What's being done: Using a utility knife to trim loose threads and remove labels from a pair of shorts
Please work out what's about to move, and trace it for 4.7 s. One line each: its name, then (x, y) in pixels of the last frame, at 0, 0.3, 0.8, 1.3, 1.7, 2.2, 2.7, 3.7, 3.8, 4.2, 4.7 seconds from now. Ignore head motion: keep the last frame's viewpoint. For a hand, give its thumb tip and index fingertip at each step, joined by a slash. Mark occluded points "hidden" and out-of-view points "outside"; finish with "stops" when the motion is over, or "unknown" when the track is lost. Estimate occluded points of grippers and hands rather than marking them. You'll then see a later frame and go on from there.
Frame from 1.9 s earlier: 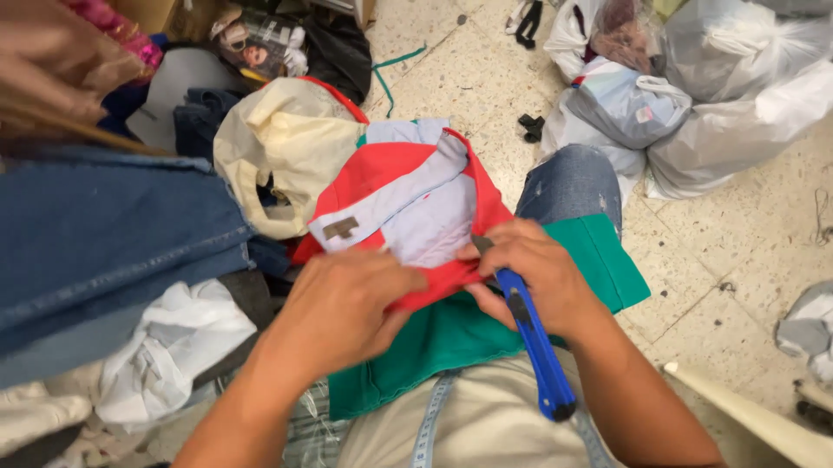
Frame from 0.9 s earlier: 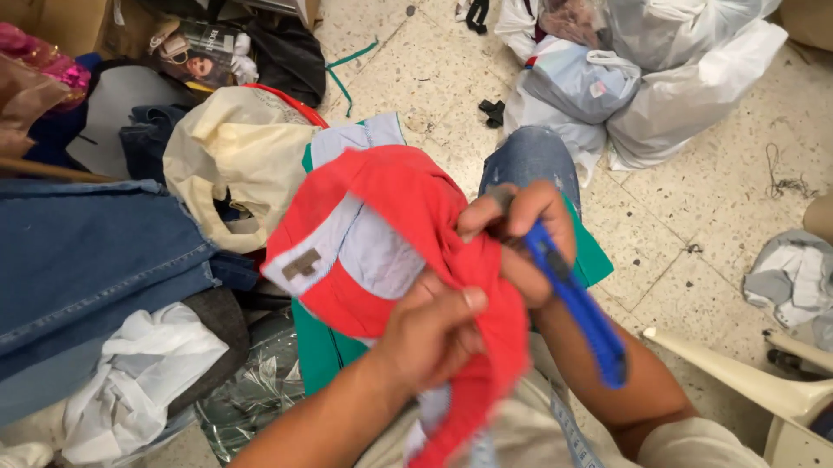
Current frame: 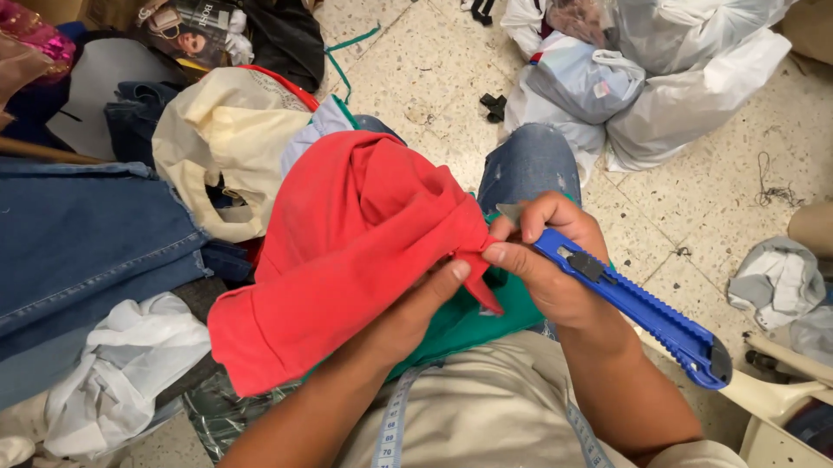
blue utility knife: (622, 296) (622, 304) (641, 371) (602, 392) (599, 389) (606, 397) (592, 397) (656, 385) (670, 356) (660, 360) (656, 336)
left hand: (471, 262)/(470, 218) (462, 269)/(467, 229) (480, 262)/(485, 246) (476, 276)/(479, 254) (487, 282)/(484, 266) (495, 290)/(497, 276) (495, 294)/(512, 264) (478, 299)/(492, 270) (475, 296)/(468, 305) (488, 307)/(493, 278) (495, 303)/(504, 296)
right hand: (484, 251)/(526, 242) (490, 248)/(527, 243) (554, 305)/(533, 279) (526, 316)/(551, 304) (537, 323)/(553, 316) (543, 338)/(563, 330) (539, 333)/(552, 327) (532, 316)/(537, 310) (533, 307)/(540, 291) (534, 308)/(523, 296) (530, 302)/(528, 293)

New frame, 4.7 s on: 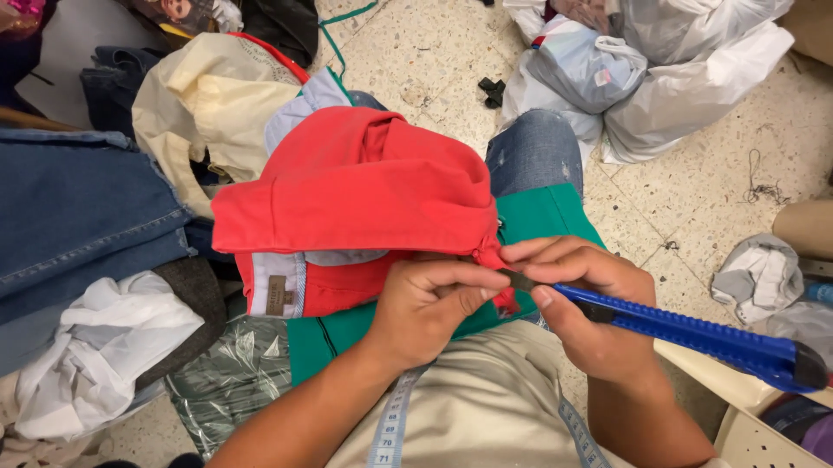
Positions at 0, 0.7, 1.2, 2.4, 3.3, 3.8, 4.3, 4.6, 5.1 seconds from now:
red shorts with light blue lining: (364, 208) (366, 205) (378, 200) (375, 207) (379, 201) (385, 203) (390, 209) stops
blue utility knife: (664, 326) (655, 321) (653, 324) (656, 298) (654, 327) (646, 347) (665, 351) (654, 347) (688, 356)
left hand: (495, 289)/(504, 282) (490, 280)/(517, 227) (508, 295)/(533, 212) (507, 276)/(506, 184) (502, 287)/(521, 217) (504, 283)/(517, 203) (523, 324)/(531, 249) (506, 329)/(533, 250) (501, 317)/(516, 264)
right hand: (532, 289)/(531, 280) (535, 266)/(533, 252) (541, 278)/(536, 268) (541, 256)/(538, 234) (536, 271)/(532, 250) (531, 304)/(521, 289) (550, 294)/(543, 270) (544, 293)/(536, 279) (618, 281)/(597, 257)

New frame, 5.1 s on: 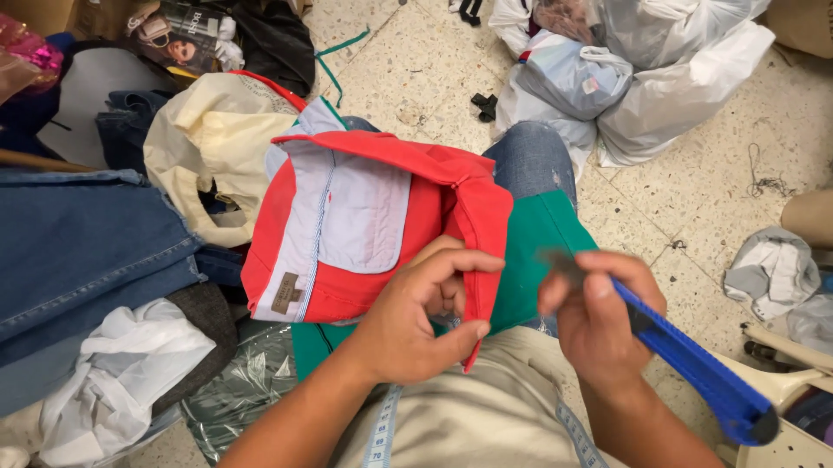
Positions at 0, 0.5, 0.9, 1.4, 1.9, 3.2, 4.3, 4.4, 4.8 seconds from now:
red shorts with light blue lining: (377, 227) (370, 221) (370, 222) (370, 222) (365, 226) (374, 219) (369, 223) (362, 222) (360, 224)
blue utility knife: (670, 348) (555, 322) (556, 326) (576, 323) (590, 392) (652, 354) (618, 374) (598, 394) (572, 386)
left hand: (489, 321)/(500, 269) (435, 274)/(436, 231) (434, 263)/(424, 245) (440, 269)/(437, 288) (467, 278)/(442, 292) (470, 305)/(453, 315) (449, 289)/(459, 322) (443, 296)/(451, 326) (463, 326)/(455, 350)
right hand: (599, 280)/(580, 258) (457, 265)/(494, 237) (458, 249)/(500, 254) (474, 246)/(516, 243) (520, 343)/(497, 330) (620, 297)/(605, 279) (540, 312)/(559, 315) (562, 386)/(532, 345) (519, 342)/(550, 329)

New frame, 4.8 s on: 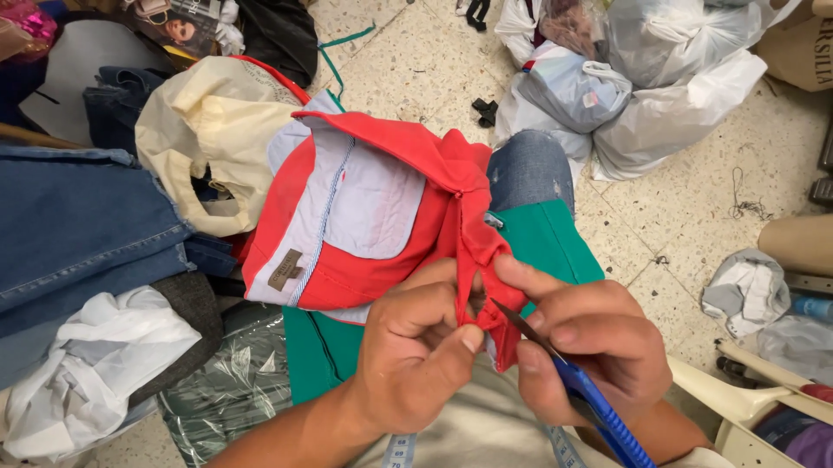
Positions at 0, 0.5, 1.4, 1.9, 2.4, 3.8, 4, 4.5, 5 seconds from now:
red shorts with light blue lining: (377, 221) (371, 221) (376, 221) (376, 214) (372, 211) (377, 205) (378, 205) (384, 204) (378, 207)
blue utility knife: (586, 396) (596, 403) (592, 418) (566, 355) (528, 362) (601, 403) (604, 403) (593, 405) (615, 406)
left hand: (480, 332)/(467, 354) (478, 326)/(459, 347) (470, 362)/(486, 372) (456, 319)/(435, 332) (457, 296)/(461, 328) (486, 314)/(479, 328) (491, 313)/(485, 330) (491, 313)/(484, 326) (494, 322)/(469, 333)
right hand: (532, 350)/(566, 338) (519, 339)/(547, 337) (533, 359)/(553, 364) (475, 305)/(521, 265) (458, 292)/(498, 290) (535, 345)/(567, 341) (539, 344)/(565, 342) stops

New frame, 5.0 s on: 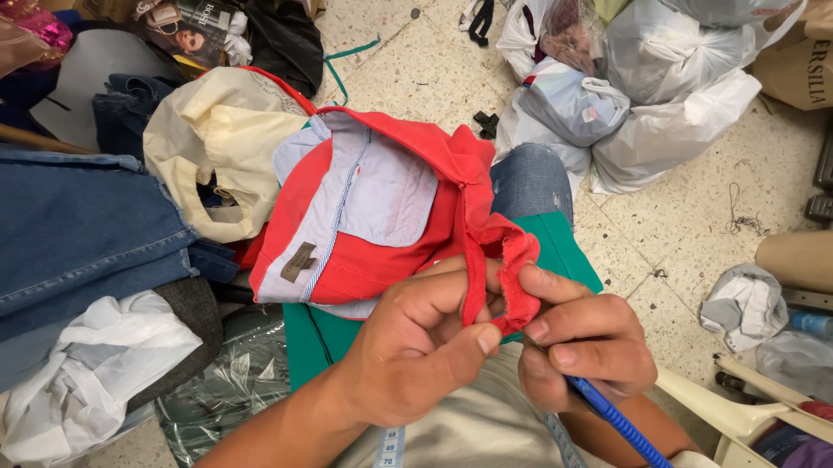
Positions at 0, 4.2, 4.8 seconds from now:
blue utility knife: (612, 416) (549, 338) (606, 350)
left hand: (496, 331)/(470, 342) (425, 273)/(427, 296) (484, 289)/(491, 293)
right hand: (541, 358)/(561, 356) (526, 236)/(559, 230) (525, 282)/(578, 272)

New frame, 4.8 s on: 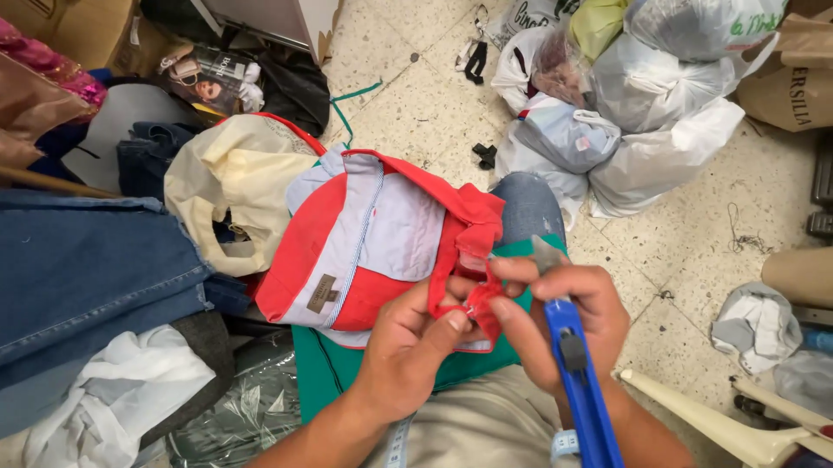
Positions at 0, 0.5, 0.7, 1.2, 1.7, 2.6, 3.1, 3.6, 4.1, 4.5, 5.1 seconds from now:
blue utility knife: (573, 364) (576, 347) (581, 341) (581, 357) (582, 390) (543, 373) (577, 364) (626, 416) (581, 431) (589, 430) (601, 433)
left hand: (463, 313)/(472, 316) (478, 340)/(460, 293) (476, 359)/(452, 328) (436, 330)/(437, 315) (424, 325)/(427, 327) (424, 296)/(428, 288) (436, 339)/(422, 352) (451, 355)/(450, 361) (471, 371)/(466, 375) (478, 379)/(478, 377) (470, 391)/(471, 393)
right hand: (500, 306)/(544, 294) (482, 312)/(514, 291) (491, 309)/(522, 291) (480, 328)/(520, 313) (485, 334)/(532, 341) (467, 299)/(494, 306) (485, 294)/(520, 301) (558, 395)/(527, 367) (520, 389)/(547, 388) (527, 381)/(549, 390) (540, 401)/(557, 398)

